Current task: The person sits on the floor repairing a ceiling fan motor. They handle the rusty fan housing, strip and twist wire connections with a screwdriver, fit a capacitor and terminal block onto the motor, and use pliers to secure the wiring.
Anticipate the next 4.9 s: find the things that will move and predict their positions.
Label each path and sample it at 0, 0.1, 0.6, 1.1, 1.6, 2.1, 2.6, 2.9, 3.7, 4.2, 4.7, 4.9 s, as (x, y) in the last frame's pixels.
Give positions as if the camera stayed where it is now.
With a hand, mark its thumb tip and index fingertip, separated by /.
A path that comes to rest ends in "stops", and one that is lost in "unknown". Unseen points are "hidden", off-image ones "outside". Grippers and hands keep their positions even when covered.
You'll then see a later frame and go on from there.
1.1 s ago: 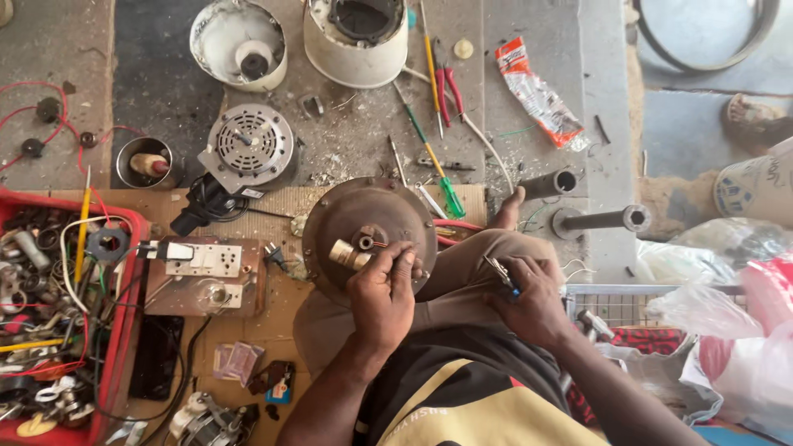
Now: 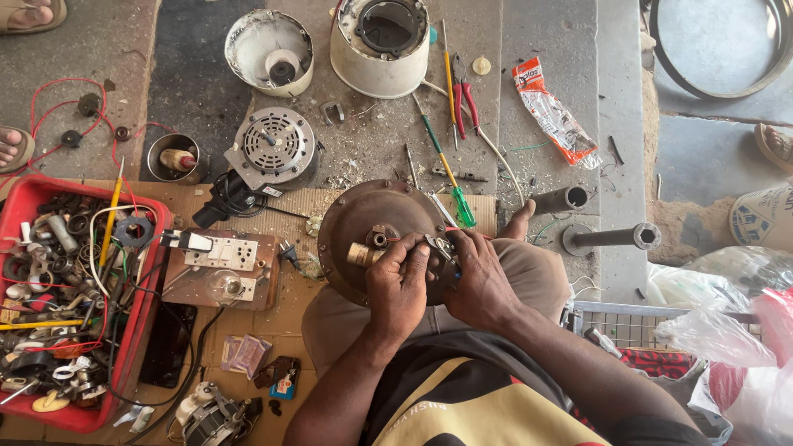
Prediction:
blue-handled wire stripper pliers: (446, 253) (447, 254) (513, 229) (513, 319) (514, 285) stops
left hand: (427, 248)/(430, 237) (427, 248)/(430, 237) (423, 248)/(428, 235) (426, 275)/(422, 252) (417, 306)/(415, 286) (427, 314)/(419, 293) (427, 299)/(420, 269) (431, 281)/(421, 248) (411, 269)/(422, 254) (409, 282)/(423, 256) (399, 295)/(396, 277) (390, 291)/(387, 273)
right hand: (447, 286)/(452, 229) (446, 280)/(453, 240) (511, 243)/(497, 220) (533, 336)/(526, 324) (514, 236)/(511, 228) (498, 226)/(496, 218) (459, 236)/(453, 225) (446, 270)/(435, 253) (435, 258)/(438, 263) (423, 269)/(435, 268) (454, 204)/(449, 206) (434, 242)/(435, 238)

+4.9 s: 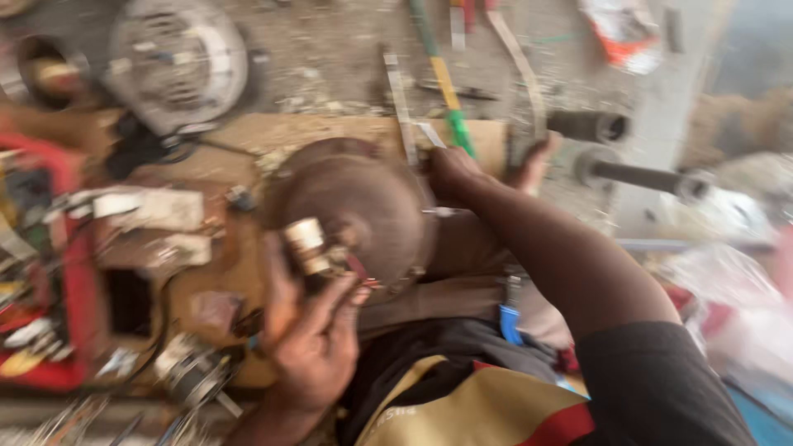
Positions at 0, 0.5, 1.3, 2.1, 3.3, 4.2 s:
rusty round fan motor housing: (349, 223) (350, 221) (364, 204) (358, 212) stops
cream cylindrical capacitor: (307, 245) (329, 220) (343, 197) (345, 211) (334, 228) (334, 228)
left hand: (356, 292)/(350, 272) (348, 273)/(348, 260) (367, 261)/(365, 251) (383, 279)/(383, 269) (397, 293)/(400, 284) (415, 270)/(411, 255)
right hand: (421, 177)/(424, 169) (433, 145)/(454, 121) (418, 151)/(420, 143) (387, 214)/(391, 212) (400, 213)/(391, 197) (428, 240)/(425, 223)

